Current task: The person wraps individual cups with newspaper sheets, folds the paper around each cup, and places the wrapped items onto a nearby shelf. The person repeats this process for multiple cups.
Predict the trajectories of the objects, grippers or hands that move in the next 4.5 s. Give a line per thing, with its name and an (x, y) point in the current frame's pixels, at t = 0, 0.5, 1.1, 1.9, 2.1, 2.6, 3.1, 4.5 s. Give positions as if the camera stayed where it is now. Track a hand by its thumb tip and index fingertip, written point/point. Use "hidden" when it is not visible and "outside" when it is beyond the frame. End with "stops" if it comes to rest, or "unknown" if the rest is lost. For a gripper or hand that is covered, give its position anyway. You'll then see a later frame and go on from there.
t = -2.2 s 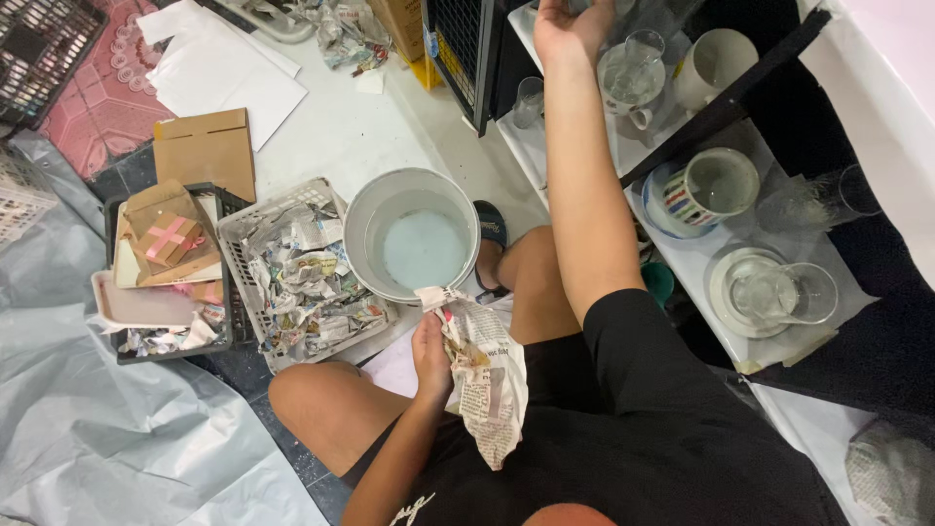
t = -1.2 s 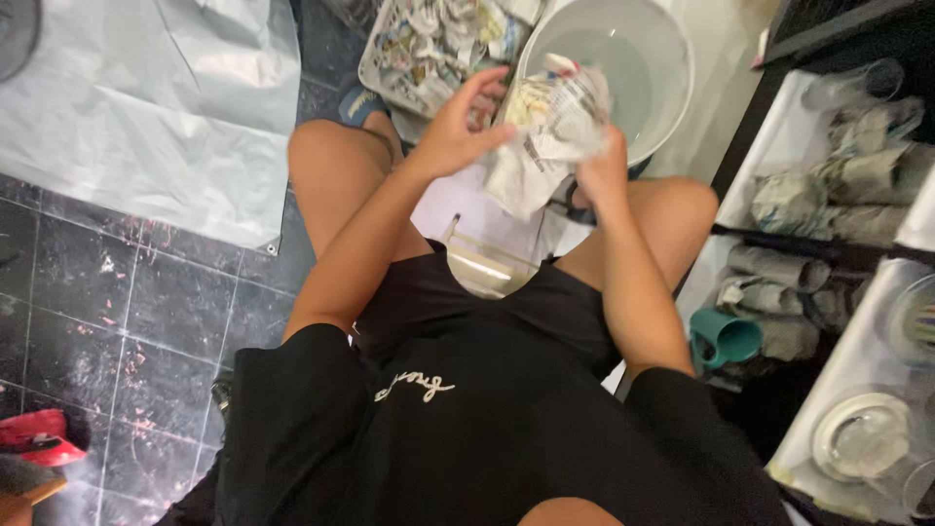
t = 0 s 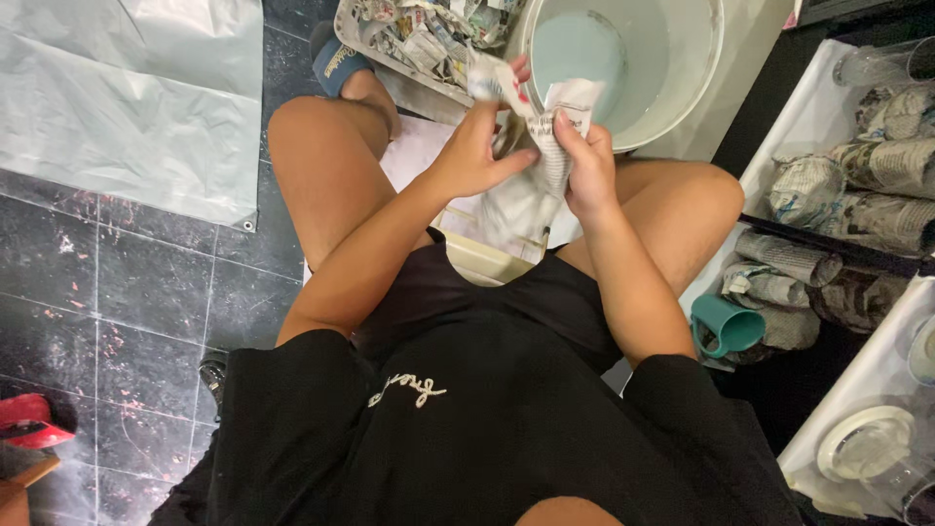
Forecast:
newspaper sheet with red lettering and a green-yellow patch: (538, 146) (548, 119) (549, 142) (586, 39) (582, 40) (579, 58) (581, 45) (552, 104)
left hand: (529, 157)/(510, 76) (524, 126)/(523, 85) (520, 117)/(526, 100) (520, 115)/(522, 88) (523, 120)/(526, 109) (523, 121)/(517, 110) (525, 122)/(521, 103) (498, 102)/(495, 61)
right hand: (565, 120)/(546, 124) (591, 106)/(584, 125) (611, 98)/(594, 96) (584, 118)/(586, 111) (592, 111)/(593, 102) (602, 107)/(602, 102) (630, 97)/(623, 104) (588, 116)/(590, 102)

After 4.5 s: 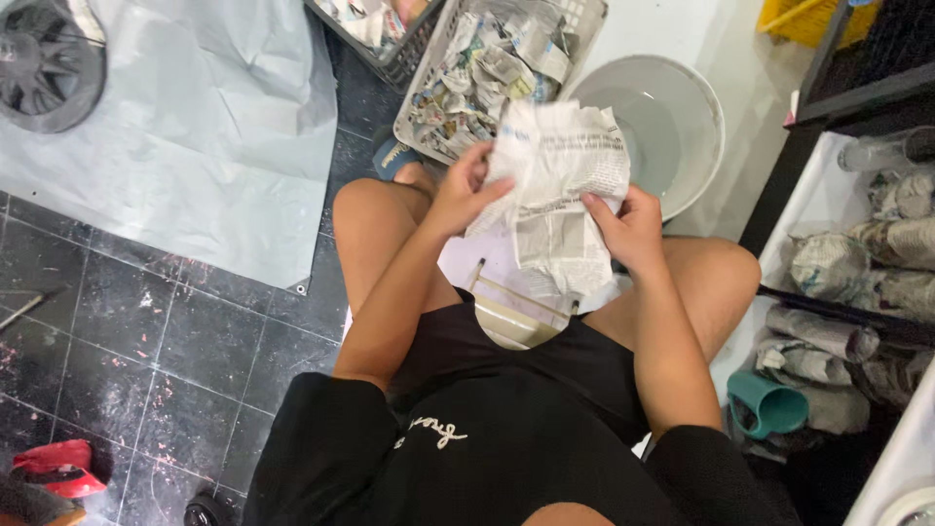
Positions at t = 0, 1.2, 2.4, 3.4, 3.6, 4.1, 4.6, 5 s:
newspaper sheet with red lettering and a green-yellow patch: (555, 187) (558, 219) (524, 237) (529, 239) (529, 244) (556, 239) (559, 244) (557, 206)
left hand: (508, 185)/(507, 154) (516, 211)/(517, 203) (516, 199)/(510, 187) (524, 201)/(526, 189) (529, 207)/(531, 198) (525, 210)/(522, 208) (532, 246)/(536, 220) (524, 204)/(525, 201)
right hand: (587, 197)/(588, 186) (632, 183)/(617, 162) (557, 210)/(559, 201) (557, 204)/(560, 194) (560, 200)/(561, 188) (614, 183)/(610, 176) (576, 204)/(572, 194) (576, 197)/(623, 153)

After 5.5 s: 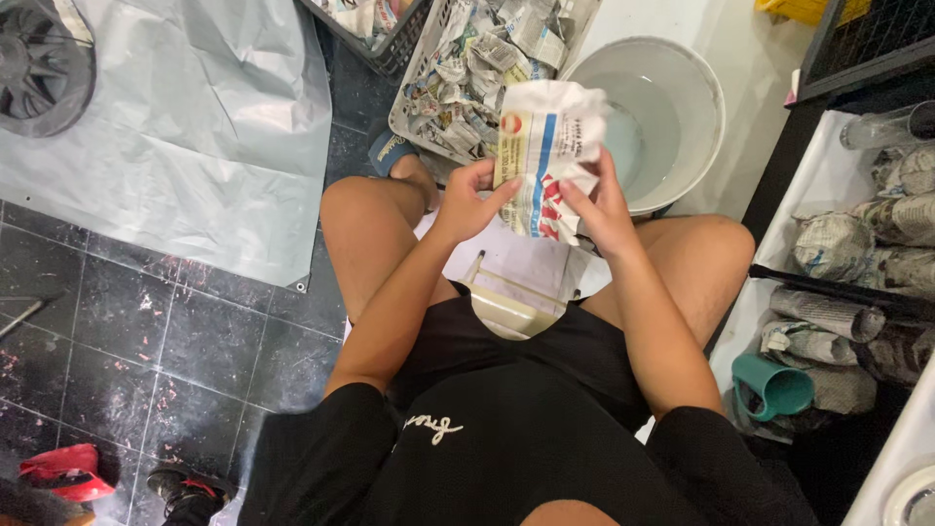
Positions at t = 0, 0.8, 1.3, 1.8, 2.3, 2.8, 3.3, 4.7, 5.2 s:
newspaper sheet with red lettering and a green-yellow patch: (548, 158) (547, 151) (543, 166) (541, 205) (534, 237) (527, 206) (526, 196) (532, 213) (537, 194)
left hand: (515, 186)/(518, 176) (503, 176)/(512, 170) (511, 192)/(515, 185) (493, 184)/(503, 183) (496, 217)/(511, 225) (510, 188)/(513, 174) (515, 219)/(512, 139) (535, 229)/(515, 215) (528, 196)/(525, 195)
right hand: (567, 186)/(576, 158) (567, 181)/(568, 161) (567, 182)/(568, 170) (575, 190)/(574, 184) (548, 231)/(544, 201) (537, 210)/(542, 204) (534, 207)/(532, 181) (543, 211)/(543, 186) (544, 200)/(548, 179)

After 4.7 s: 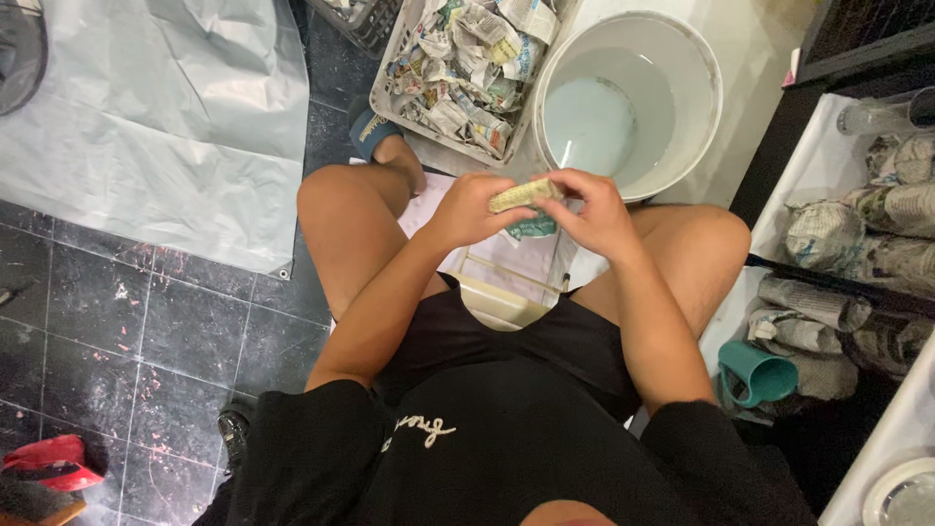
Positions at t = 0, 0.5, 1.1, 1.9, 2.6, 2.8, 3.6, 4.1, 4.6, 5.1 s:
newspaper sheet with red lettering and a green-yellow patch: (527, 203) (532, 182) (530, 180) (526, 177) (529, 178) (526, 181) (527, 199) (535, 186) (515, 63) hidden
left hand: (531, 219)/(510, 205) (523, 185)/(520, 183) (519, 170)/(527, 177) (517, 185)/(520, 167) (519, 174)/(524, 159) (521, 180)/(523, 165) (521, 192)/(525, 181) (505, 176)/(516, 155) (397, 132)/(365, 86) (590, 189)/(605, 142)
right hand: (539, 202)/(540, 175) (540, 189)/(545, 166) (529, 213)/(528, 156) (552, 182)/(553, 161) (557, 171)/(555, 163) (555, 173)/(553, 163) (548, 188)/(547, 184) (573, 171)/(568, 162) (523, 137)/(541, 79) (742, 237)/(801, 209)

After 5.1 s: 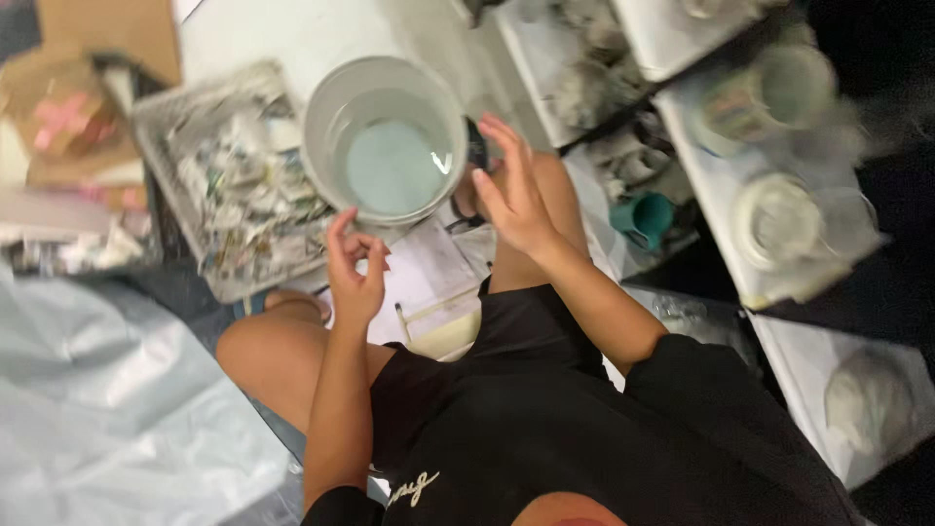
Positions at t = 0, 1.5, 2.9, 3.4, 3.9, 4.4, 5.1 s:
newspaper sheet with blue lettering: (584, 94) (584, 94) (317, 233) (320, 236) (327, 232) (346, 241) (385, 215)
left hand: (379, 241)/(351, 209) (456, 187)/(453, 152) (281, 262)/(322, 232) (300, 259)/(306, 238) (297, 257)/(324, 229) (307, 249)/(344, 221) (368, 243)/(394, 233)
right hand: (477, 177)/(483, 128) (563, 97)/(554, 94) (352, 220)/(326, 222) (337, 214)/(311, 210) (337, 251)/(314, 221) (347, 248)/(316, 237) (342, 150)/(339, 141)

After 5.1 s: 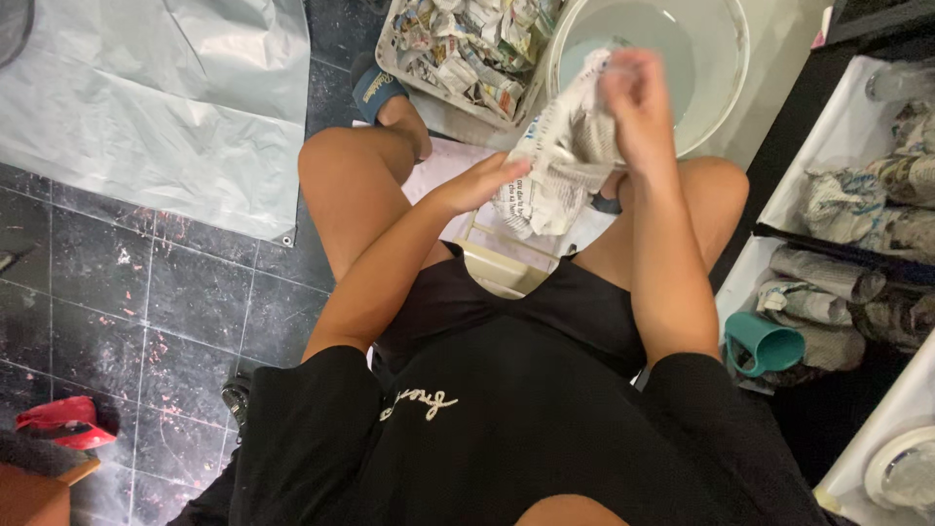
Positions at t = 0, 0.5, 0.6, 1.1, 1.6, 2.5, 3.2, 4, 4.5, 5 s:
newspaper sheet with blue lettering: (558, 153) (561, 154) (566, 160) (616, 124) (664, 104) (640, 96) (578, 137) (495, 89) (568, 76) (585, 103)
small round white ceramic lid: hidden hidden hidden (709, 185) (826, 123) hidden (892, 114) stops
left hand: (522, 160)/(541, 170) (541, 135)/(559, 162) (553, 140)/(563, 172) (589, 127)/(573, 152) (634, 93)/(627, 113) (609, 81)/(605, 106) (541, 62)/(548, 74) (476, 82)/(484, 63) (490, 93)/(491, 103) (464, 95)/(463, 76)
right hand: (612, 71)/(618, 60) (602, 143)/(597, 123) (604, 169)/(600, 143) (665, 168)/(673, 152) (812, 111)/(806, 100) (812, 98)/(805, 90) (643, 114)/(643, 110) (562, 145)/(542, 125) (653, 77)/(650, 64) (675, 71)/(670, 75)

